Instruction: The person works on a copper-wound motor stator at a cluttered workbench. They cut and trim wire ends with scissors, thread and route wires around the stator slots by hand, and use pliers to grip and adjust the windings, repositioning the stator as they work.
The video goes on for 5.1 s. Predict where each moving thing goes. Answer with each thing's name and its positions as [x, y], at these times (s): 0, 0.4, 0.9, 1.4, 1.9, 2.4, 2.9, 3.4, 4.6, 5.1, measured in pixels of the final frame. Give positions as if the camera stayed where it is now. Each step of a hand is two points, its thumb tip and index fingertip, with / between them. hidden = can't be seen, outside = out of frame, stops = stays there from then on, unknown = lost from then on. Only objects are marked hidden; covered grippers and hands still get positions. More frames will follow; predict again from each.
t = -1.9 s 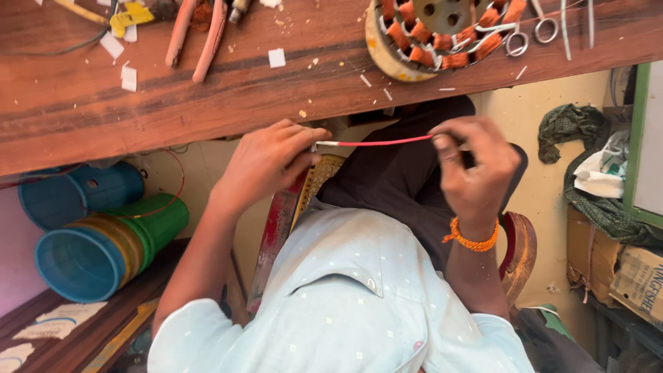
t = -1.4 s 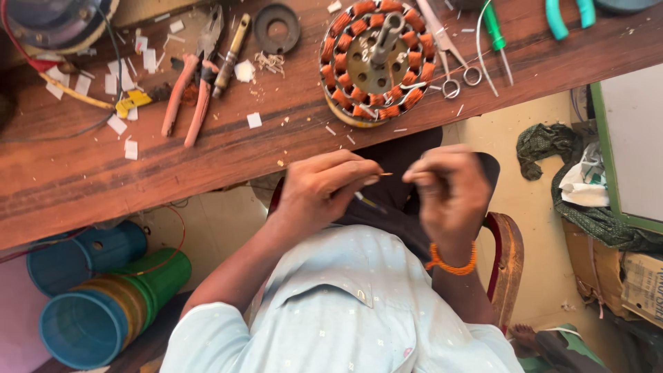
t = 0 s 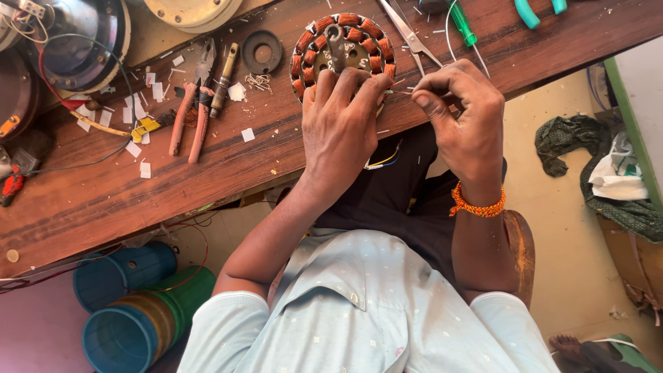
red, yellow and blue lead wire bundle with white sleeves: [373, 164] [368, 157] [371, 165] [373, 162] [378, 152] [380, 155] [378, 158] [383, 154] hidden hidden
left hand: [378, 96]/[385, 77] [385, 99]/[391, 82] [382, 103]/[390, 84] [386, 102]/[395, 84] [390, 103]/[396, 85] [392, 109]/[398, 89] [388, 110]/[396, 83] [394, 105]/[402, 87] [390, 101]/[392, 92] [394, 104]/[390, 95]
right hand: [411, 90]/[423, 86] [419, 82]/[422, 89] [422, 83]/[426, 87] [405, 69]/[419, 67] [406, 91]/[417, 86] [407, 98]/[416, 90] [416, 84]/[424, 79] [415, 81]/[426, 74] [402, 82]/[409, 77] [399, 89]/[407, 84]

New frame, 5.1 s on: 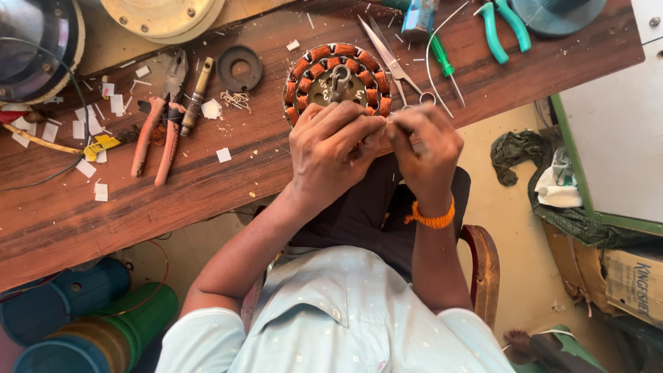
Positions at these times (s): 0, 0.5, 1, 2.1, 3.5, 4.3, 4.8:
copper-wound motor stator: [337, 91] [337, 92] [339, 93] [344, 97] [336, 98] [343, 111] [342, 135]
red, yellow and blue lead wire bundle with white sleeves: hidden [357, 151] [351, 142] [348, 145] hidden [352, 167] [353, 179]
left hand: [382, 132]/[380, 124] [381, 142]/[373, 133] [375, 135]/[368, 126] [369, 130]/[367, 126] [381, 126]/[378, 124] [275, 87]/[285, 79] [342, 203]/[333, 198]
right hand: [386, 115]/[393, 111] [387, 127]/[394, 122] [384, 119]/[391, 115] [381, 117]/[390, 113] [401, 122]/[399, 119] [363, 166]/[363, 156] [389, 175]/[381, 161]

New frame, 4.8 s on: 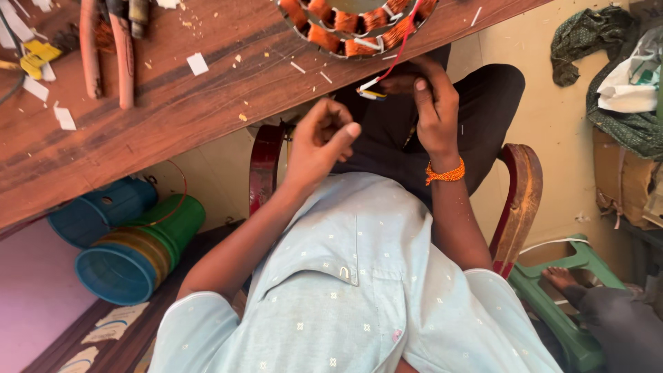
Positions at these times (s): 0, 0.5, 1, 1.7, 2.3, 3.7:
copper-wound motor stator: [357, 10] [357, 10] [357, 10] [357, 10] [357, 10] outside
red, yellow and blue lead wire bundle with white sleeves: [371, 85] [355, 80] [349, 86] [321, 77] [367, 69] [249, 35]
left hand: [357, 117]/[345, 110] [389, 109]/[387, 85] [381, 117]/[384, 129] [388, 130]/[391, 117] [349, 149]/[353, 134] outside
right hand: [419, 78]/[409, 57] [417, 91]/[401, 69] [443, 96]/[427, 70] [396, 127]/[412, 99] [463, 140]/[471, 130] outside

